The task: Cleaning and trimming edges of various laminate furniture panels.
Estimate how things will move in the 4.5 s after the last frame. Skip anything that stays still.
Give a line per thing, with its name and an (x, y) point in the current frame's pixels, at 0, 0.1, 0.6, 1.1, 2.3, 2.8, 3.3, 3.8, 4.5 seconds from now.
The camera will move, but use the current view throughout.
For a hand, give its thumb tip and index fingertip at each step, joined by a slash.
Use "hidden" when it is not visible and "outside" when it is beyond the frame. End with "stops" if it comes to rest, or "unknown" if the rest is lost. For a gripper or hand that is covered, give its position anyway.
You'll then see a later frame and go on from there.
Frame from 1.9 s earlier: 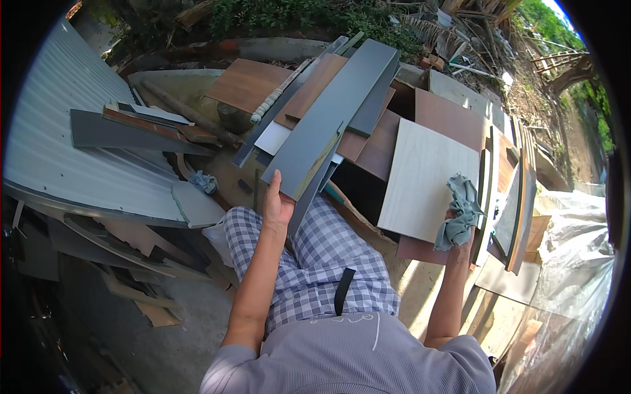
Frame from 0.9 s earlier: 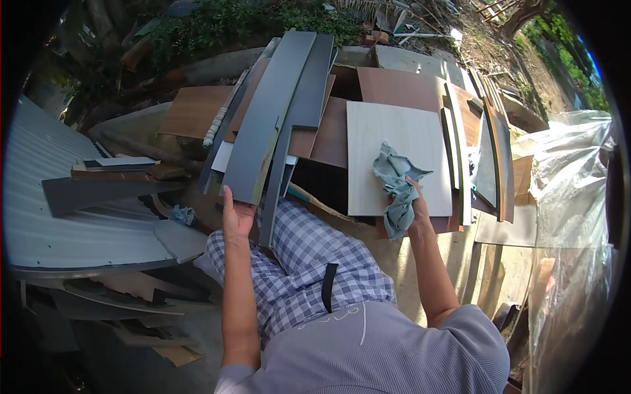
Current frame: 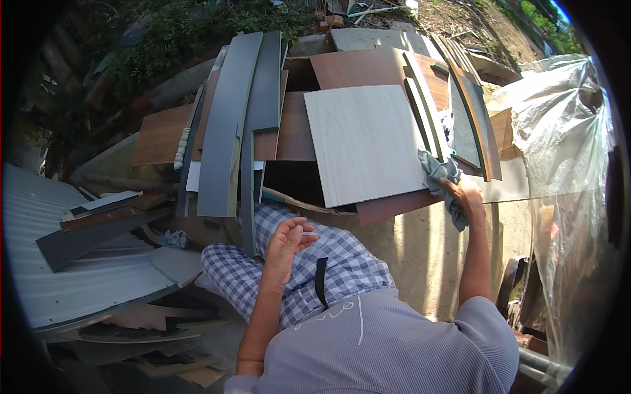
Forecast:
blue-gray cleaning cloth: (442, 182) (442, 183) (386, 203) (262, 266) (191, 283) (167, 181) (185, 269) (187, 281) (186, 247)
long cream strip with green edges: (428, 108) (430, 109) (390, 130) (186, 221) (183, 336) (196, 334) (174, 319) (121, 341) (168, 290)
left hand: (296, 226)/(304, 221) (298, 227)/(306, 224) (321, 185)/(334, 187) (188, 224)/(192, 203) (195, 330)/(194, 310) (224, 340)/(216, 325) (207, 318)/(209, 317) (130, 326)/(127, 316) (190, 280)/(160, 275)
right hand: (441, 181)/(459, 176) (442, 183)/(457, 182) (387, 205)/(380, 201) (267, 269)/(254, 248) (181, 278)/(183, 285) (159, 162)/(152, 170) (173, 271)/(180, 273) (201, 313)/(213, 305) (175, 255)/(174, 253)

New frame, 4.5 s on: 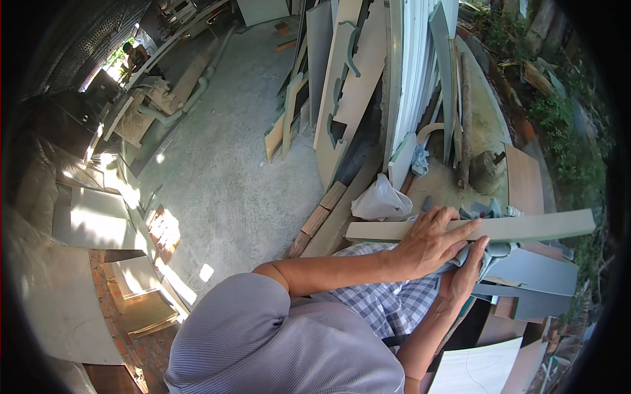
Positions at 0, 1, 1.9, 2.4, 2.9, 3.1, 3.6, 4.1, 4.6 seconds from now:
blue-gray cleaning cloth: (483, 246) (467, 247) (481, 270) (502, 282) (510, 297) (503, 287) (498, 251) (491, 208) (520, 230)
long cream strip with green edges: (471, 230) (466, 233) (453, 263) (452, 273) (459, 280) (448, 277) (437, 250) (458, 223) (375, 171)
left hand: (460, 245)/(478, 218) (427, 256)/(425, 263) (405, 271)/(400, 269) (382, 272)/(397, 261) (165, 59)/(171, 58) (335, 127)/(340, 141) (424, 237)/(429, 262) (441, 238)/(444, 216) (352, 190)/(360, 184)
right hand: (486, 240)/(474, 221) (476, 239)/(466, 223) (502, 257)/(496, 239) (533, 264)/(524, 252) (543, 286)/(534, 271) (534, 271)/(524, 257) (522, 243)/(513, 233) (490, 213)/(517, 210) (535, 227)/(531, 221)

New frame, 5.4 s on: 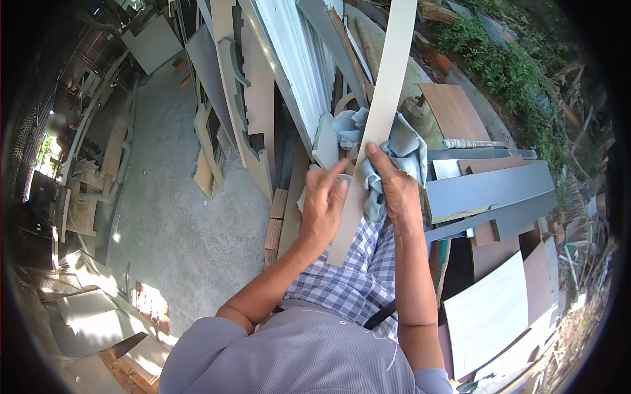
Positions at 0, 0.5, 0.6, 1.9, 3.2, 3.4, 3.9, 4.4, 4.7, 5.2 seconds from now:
blue-gray cleaning cloth: (392, 153) (337, 228) (347, 247) (348, 189) (449, 270) (444, 288) (435, 281) (419, 275) (436, 289) outside
long cream strip with green edges: (380, 123) (237, 133) (227, 140) (332, 120) (494, 159) (494, 165) stops
left hand: (346, 185)/(339, 161) (211, 76)/(214, 86) (191, 75)/(194, 86) (321, 147)/(322, 127) (461, 173)/(461, 154) (468, 172)/(466, 157) (475, 163)/(472, 148) (377, 193)/(384, 198) (378, 197)/(380, 198) (383, 198)/(385, 198)
right hand: (376, 145)/(370, 147) (323, 240)/(332, 225) (332, 253)/(338, 239) (335, 193)/(346, 167) (462, 266)/(448, 263) (455, 285)/(445, 282) (446, 279)/(439, 275) (428, 271)/(424, 267) (444, 281)/(436, 278) outside

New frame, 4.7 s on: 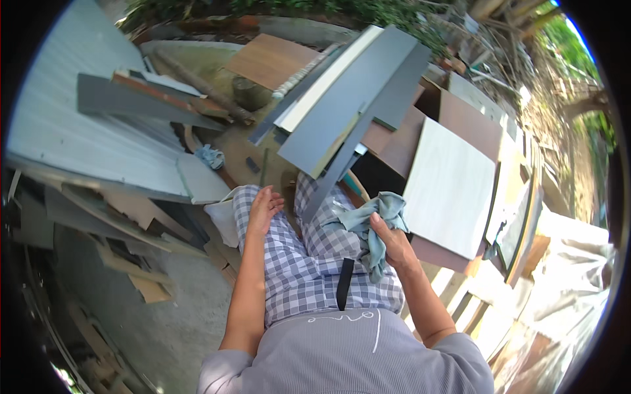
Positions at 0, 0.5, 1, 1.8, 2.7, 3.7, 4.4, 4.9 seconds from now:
blue-gray cleaning cloth: (375, 225) (491, 278) (484, 246) (483, 230) (393, 50) (330, 157) (241, 271) (150, 162)
square whitewood panel with slots: (452, 187) (452, 187) (452, 187) (451, 192) (356, 171) (204, 176) (173, 229) (200, 246)
left hand: (267, 189)/(271, 187) (271, 186)/(276, 182) (331, 197)/(347, 178) (427, 209)/(407, 196) (296, 242)/(297, 207) (163, 273)/(162, 244) (136, 273)/(144, 249) (141, 300)/(150, 264)
right hand: (374, 215)/(367, 214) (498, 265)/(494, 271) (485, 239)/(488, 236) (482, 216)/(483, 221) (414, 71)/(408, 49) (302, 186)/(300, 160) (250, 255)/(223, 264) (152, 167)/(131, 155)

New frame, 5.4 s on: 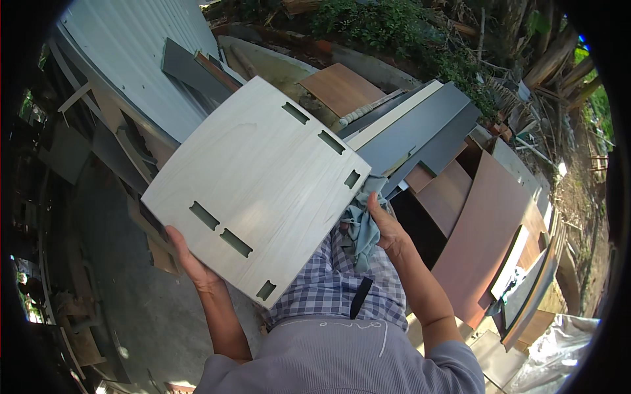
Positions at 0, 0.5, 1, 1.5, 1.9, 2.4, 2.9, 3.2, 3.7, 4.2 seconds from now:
blue-gray cleaning cloth: (363, 222) (349, 214) (426, 236) (447, 283) (440, 280) (446, 272) (473, 290) (522, 252) (464, 205) (315, 198)
square whitewood panel with slots: (258, 187) (276, 185) (315, 88) (353, 97) (349, 100) (344, 96) (342, 95) (351, 97) stops
short cream strip with green edges: (510, 261) (510, 261) (510, 261) (510, 261) (510, 261) (510, 261) (510, 261) (506, 269) (443, 206) (318, 149)
left hand: (166, 230)/(185, 207) (219, 223)/(233, 212) (281, 100)/(287, 98) (326, 101)/(330, 101) (322, 107)/(326, 110) (311, 101)/(316, 107) (309, 105)/(311, 111) (300, 102)/(293, 104) (388, 187)/(399, 198) (319, 191)/(323, 178)
right hand: (369, 190)/(344, 197) (344, 178)/(334, 179) (437, 231)/(416, 223) (464, 277)/(447, 268) (454, 275)/(441, 266) (455, 267)/(441, 259) (480, 278)/(473, 276) (510, 255)/(517, 263) (459, 199)/(458, 198) (320, 211)/(318, 181)

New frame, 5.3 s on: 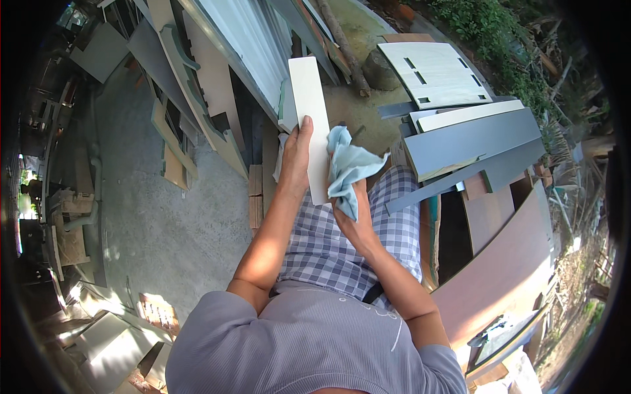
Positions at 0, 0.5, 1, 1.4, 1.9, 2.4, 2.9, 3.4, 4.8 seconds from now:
blue-gray cleaning cloth: (348, 167) (385, 146) (353, 194) (390, 209) (480, 210) (493, 210) (447, 218) (443, 217) (421, 342)
short cream strip with green edges: (313, 128) (326, 137) (338, 120) (410, 136) (505, 171) (498, 164) stops
left hand: (306, 118)/(318, 119) (307, 125)/(331, 127) (333, 125)/(332, 117) (356, 136)/(344, 115) (349, 168)/(352, 164) (310, 120)/(297, 97) (360, 147)/(355, 138) (383, 173)/(382, 162) (411, 213)/(418, 208)
right hand: (334, 193)/(334, 170) (351, 157)/(359, 131) (327, 214)/(334, 198) (384, 191)/(384, 181) (491, 187)/(488, 187) (505, 192)/(496, 196) (484, 204)/(465, 193) (470, 207)/(457, 202) (449, 343)/(439, 335)

